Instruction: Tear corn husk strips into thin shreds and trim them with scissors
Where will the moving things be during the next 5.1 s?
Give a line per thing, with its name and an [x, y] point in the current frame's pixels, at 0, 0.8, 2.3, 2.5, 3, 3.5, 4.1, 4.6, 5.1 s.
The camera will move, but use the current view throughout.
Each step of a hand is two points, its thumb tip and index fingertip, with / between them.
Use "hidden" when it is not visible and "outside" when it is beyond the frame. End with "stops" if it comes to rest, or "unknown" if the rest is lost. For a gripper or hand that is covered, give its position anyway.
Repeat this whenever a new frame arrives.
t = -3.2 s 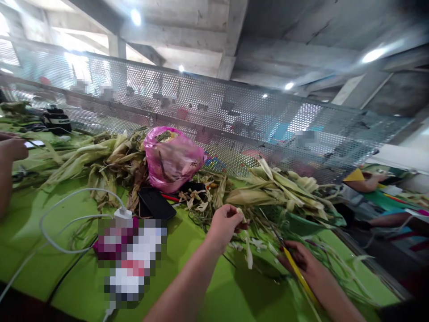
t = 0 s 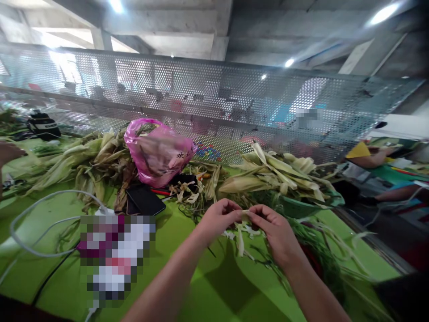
small pale corn husk piece: [245, 216] [244, 220] [242, 222] stops
left hand: [246, 212]/[240, 212] [248, 215]/[239, 216] [246, 214]/[237, 218] [248, 216]/[239, 219] [241, 222]/[239, 218] [241, 221]/[238, 219] [245, 217]/[241, 218] [244, 213]/[240, 218] [244, 213]/[242, 218]
right hand: [248, 211]/[249, 216] [247, 214]/[247, 217] [246, 217]/[244, 208] [249, 212]/[245, 213] stops

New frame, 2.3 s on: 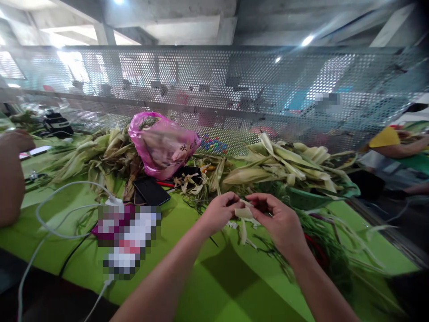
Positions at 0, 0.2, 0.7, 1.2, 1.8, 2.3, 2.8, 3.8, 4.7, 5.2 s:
left hand: [248, 203]/[239, 208] [250, 206]/[241, 209] [243, 211]/[241, 208] [243, 210]/[240, 209] [247, 206]/[242, 208] [246, 203]/[242, 208] stops

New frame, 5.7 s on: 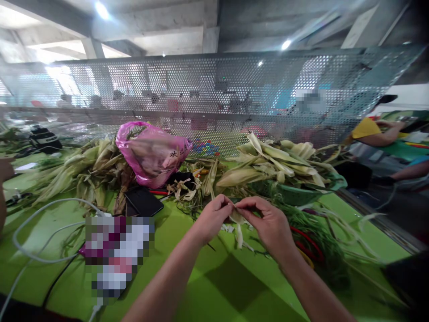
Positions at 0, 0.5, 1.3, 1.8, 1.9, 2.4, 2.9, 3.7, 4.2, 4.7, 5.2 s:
small pale corn husk piece: [235, 214] [236, 213] [236, 212] [237, 213] [237, 213] [236, 209] [237, 210] [236, 210] [234, 208] [250, 196] [248, 196]
left hand: [234, 205]/[232, 209] [236, 205]/[232, 211] [234, 204]/[232, 209] [236, 201]/[231, 213] [236, 201]/[232, 213] [235, 205]/[231, 210] [236, 202]/[233, 214] [235, 202]/[233, 214] [231, 208]/[232, 208] [237, 214]/[230, 212] [232, 224]/[234, 218]
right hand: [239, 208]/[237, 207] [238, 208]/[237, 205] [240, 207]/[238, 202] [240, 208]/[239, 205] [239, 208]/[238, 205] [239, 208]/[238, 204] [238, 209]/[239, 206] [241, 209]/[239, 208] [239, 207]/[236, 202] [254, 197]/[253, 200] [251, 198]/[251, 199]

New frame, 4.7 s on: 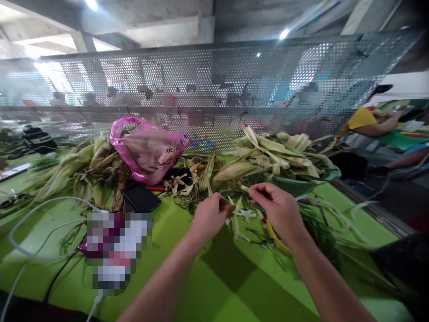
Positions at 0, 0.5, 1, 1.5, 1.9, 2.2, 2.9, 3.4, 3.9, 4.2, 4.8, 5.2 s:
small pale corn husk piece: [245, 189] [244, 189] [244, 187] [240, 195] [243, 201] [240, 197] [236, 197] [231, 196] [232, 197] [237, 195] [237, 197] [242, 201]
tied corn husk figure with trailing strands: [231, 208] [232, 207] [225, 191] [233, 196] [232, 197] [232, 197] [220, 196] [217, 195] [218, 196] [221, 194] [230, 195] [233, 197]
left hand: [233, 206]/[227, 205] [229, 216]/[230, 210] [219, 195]/[219, 194] [240, 201]/[236, 195] [243, 202]/[237, 197] [242, 202]/[237, 197] [237, 198]/[232, 198] [232, 195]/[228, 197] [235, 197]/[229, 198] [235, 207]/[232, 194] [242, 201]/[236, 198] [244, 203]/[243, 199]
right hand: [249, 190]/[249, 192] [247, 190]/[247, 192] [247, 191]/[247, 191] [242, 193]/[241, 195] [241, 197]/[241, 197] [243, 197]/[242, 197] [240, 197]/[240, 198] [239, 199]/[234, 196] [237, 198]/[235, 197] [241, 196]/[240, 197] stops

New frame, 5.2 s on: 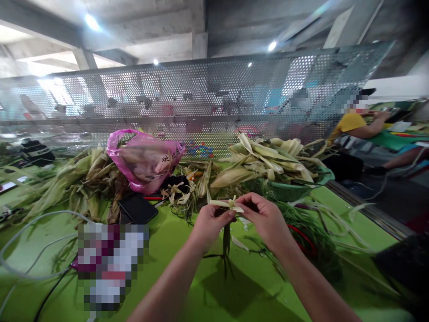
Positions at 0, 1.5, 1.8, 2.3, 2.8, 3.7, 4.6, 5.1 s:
small pale corn husk piece: [237, 208] [233, 205] [230, 203] [237, 202] [239, 206] [228, 198] [232, 201] [234, 203]
tied corn husk figure with trailing strands: [228, 205] [223, 207] [219, 206] [230, 205] [233, 208] [219, 203] stops
left hand: [238, 210]/[238, 207] [233, 209]/[231, 208] [230, 206]/[229, 206] [243, 215]/[234, 207] [243, 219]/[236, 212] [227, 201]/[226, 204] [230, 202]/[228, 204] [230, 206]/[230, 205]

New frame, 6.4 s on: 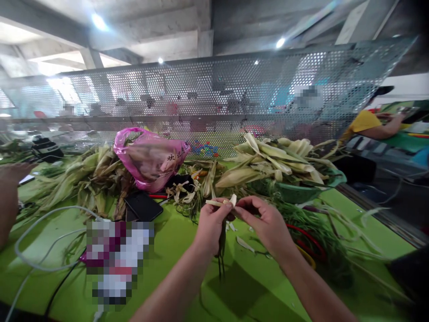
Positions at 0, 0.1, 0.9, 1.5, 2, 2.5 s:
yellow and red handled scissors: [300, 243] [300, 243] [300, 243] [300, 243] [271, 241] [284, 242]
small pale corn husk piece: [233, 199] [238, 202] [230, 199] [222, 193] stops
tied corn husk figure with trailing strands: [222, 204] [223, 205] [220, 206] [212, 200] stops
left hand: [233, 203]/[230, 205] [237, 205]/[233, 206] [231, 203]/[226, 205] [221, 197]/[216, 199] stops
right hand: [235, 208]/[237, 207] [237, 206]/[238, 204] [233, 208]/[234, 213] [275, 221]/[275, 223] [269, 238]/[268, 240] [285, 224]/[280, 217]

